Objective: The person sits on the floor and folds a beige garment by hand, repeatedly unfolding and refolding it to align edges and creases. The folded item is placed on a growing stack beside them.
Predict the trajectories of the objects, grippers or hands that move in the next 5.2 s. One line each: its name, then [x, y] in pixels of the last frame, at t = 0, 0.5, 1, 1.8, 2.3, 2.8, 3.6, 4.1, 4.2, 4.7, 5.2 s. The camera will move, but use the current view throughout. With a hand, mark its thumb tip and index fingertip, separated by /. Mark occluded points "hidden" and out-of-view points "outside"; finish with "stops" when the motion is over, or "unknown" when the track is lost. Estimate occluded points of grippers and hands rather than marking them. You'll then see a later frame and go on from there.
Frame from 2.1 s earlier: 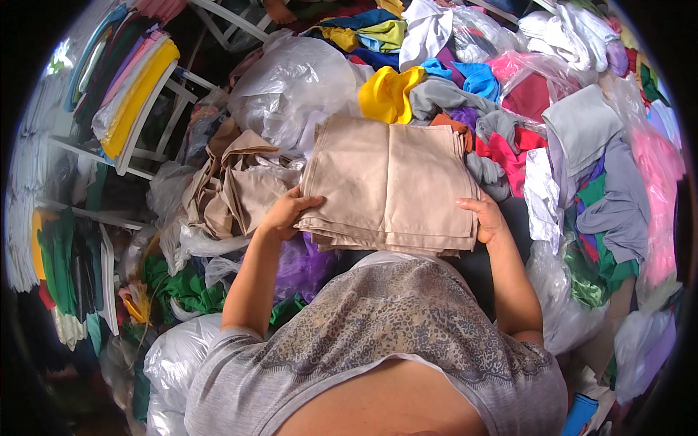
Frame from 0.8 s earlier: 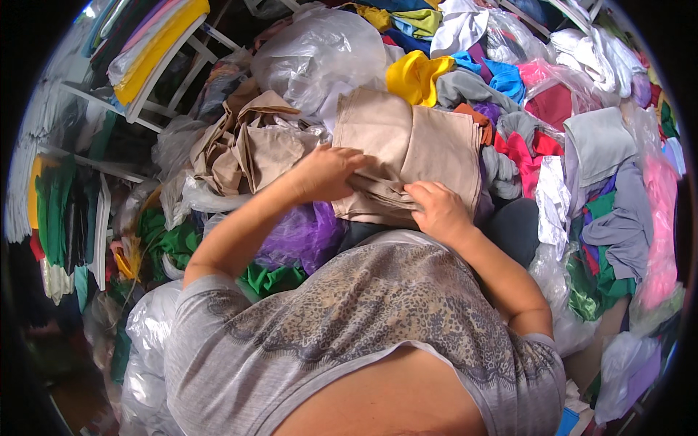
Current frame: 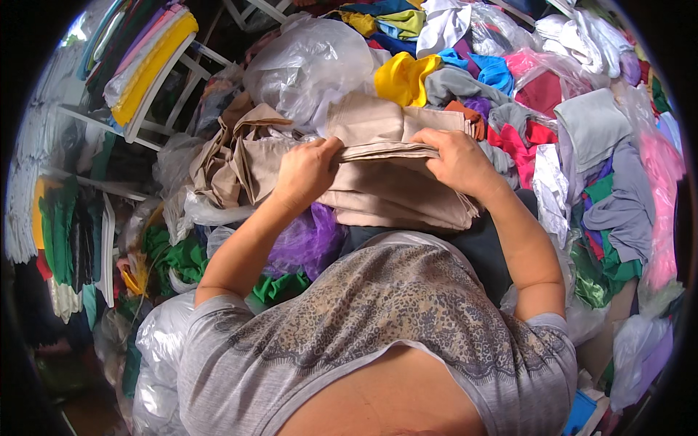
stack of beige fabric pieces: [397, 160] [392, 165] [392, 162] [392, 193] [397, 173] [386, 166] [397, 184] stops
beige fabric piece: hidden hidden hidden hidden [262, 162] [262, 162] [267, 170] [263, 132] [291, 139] [383, 75] [396, 130]
left hand: [333, 161]/[338, 147] [315, 174]/[329, 151] [332, 121]/[344, 103] [288, 203]/[320, 174] [334, 159]/[323, 133] [328, 147]/[326, 124] [252, 151]/[256, 137] [292, 89]/[288, 75] [345, 84]/[342, 66] [313, 25]/[309, 17] [320, 179]/[325, 174]
right hand: [435, 159]/[418, 141] [456, 193]/[451, 174] [432, 200]/[433, 176] [492, 236]/[477, 219] [448, 148]/[445, 133] [407, 196]/[409, 158] [425, 176]/[431, 139] [402, 110]/[411, 55] [378, 94]/[376, 42] [477, 8]/[476, 4] [487, 177]/[486, 169]

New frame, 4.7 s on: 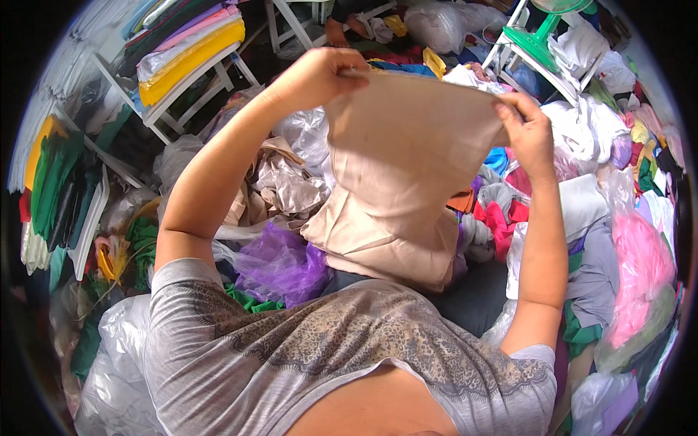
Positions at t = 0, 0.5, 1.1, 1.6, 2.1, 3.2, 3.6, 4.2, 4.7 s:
beige fabric piece: [406, 147] [402, 195] [382, 232] [382, 233] [397, 223] [530, 295] [550, 404] hidden hidden
creased beige fabric piece: hidden hidden hidden hidden hidden hidden hidden [288, 124] [418, 130]
left hand: [362, 86]/[360, 76] [326, 223]/[331, 219] [281, 167]/[283, 148] [340, 187]/[333, 193] [386, 197]/[385, 197] [341, 164]/[348, 147] [280, 164]/[280, 145] [294, 91]/[296, 82] [447, 80]/[448, 82]
right hand: [497, 105]/[497, 101] [470, 247]/[470, 240] [440, 282]/[441, 268] [447, 272]/[450, 261] [442, 240]/[443, 225] [546, 306]/[550, 298] outside [566, 395]/[573, 392] [492, 149]/[520, 109]

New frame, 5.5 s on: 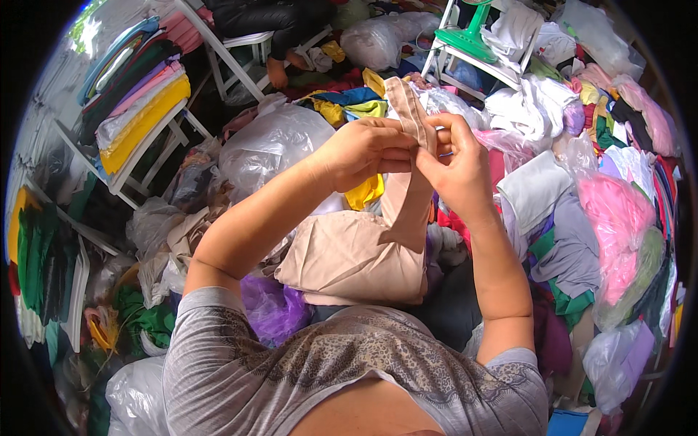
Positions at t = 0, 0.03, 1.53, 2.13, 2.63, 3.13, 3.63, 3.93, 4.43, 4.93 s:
creased beige fabric piece: [410, 169] [409, 169] [371, 159] [360, 230] [365, 247] [369, 254] [375, 253] [370, 252] stops
left hand: [406, 130]/[423, 137] [406, 133]/[422, 137] [339, 148]/[339, 135] [294, 278]/[304, 268] [278, 266]/[276, 259] [289, 264]/[291, 256] [297, 238]/[296, 235] [295, 242]/[292, 237] [289, 241]/[288, 239] [309, 226]/[310, 222]
right hand: [421, 148]/[430, 123] [425, 148]/[430, 124] [442, 122]/[438, 118] [431, 275]/[431, 270] [406, 296]/[407, 294] [403, 296]/[399, 294] [403, 294]/[400, 294] [402, 295]/[399, 293] [404, 295]/[401, 293] [402, 290]/[401, 286]

